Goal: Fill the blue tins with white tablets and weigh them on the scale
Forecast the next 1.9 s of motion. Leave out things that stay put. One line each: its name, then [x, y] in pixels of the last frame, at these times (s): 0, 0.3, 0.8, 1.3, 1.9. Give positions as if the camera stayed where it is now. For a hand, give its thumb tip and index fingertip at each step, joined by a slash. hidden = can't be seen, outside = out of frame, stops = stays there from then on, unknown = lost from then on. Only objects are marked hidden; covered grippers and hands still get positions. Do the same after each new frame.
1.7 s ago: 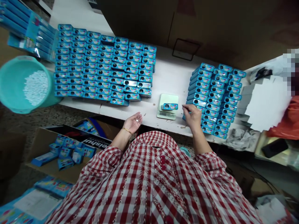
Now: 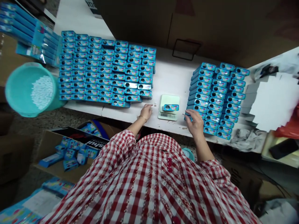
blue tin: [171, 108] [171, 108] [171, 108] [171, 108] [135, 107]
left hand: [153, 111]/[154, 107] [156, 106]/[159, 106] [160, 106]/[160, 103] [127, 121]/[126, 119] [132, 118]/[133, 117]
right hand: [187, 117]/[185, 112] [190, 128]/[188, 123] [187, 122]/[185, 117] [173, 114]/[175, 102] [139, 110]/[137, 104]

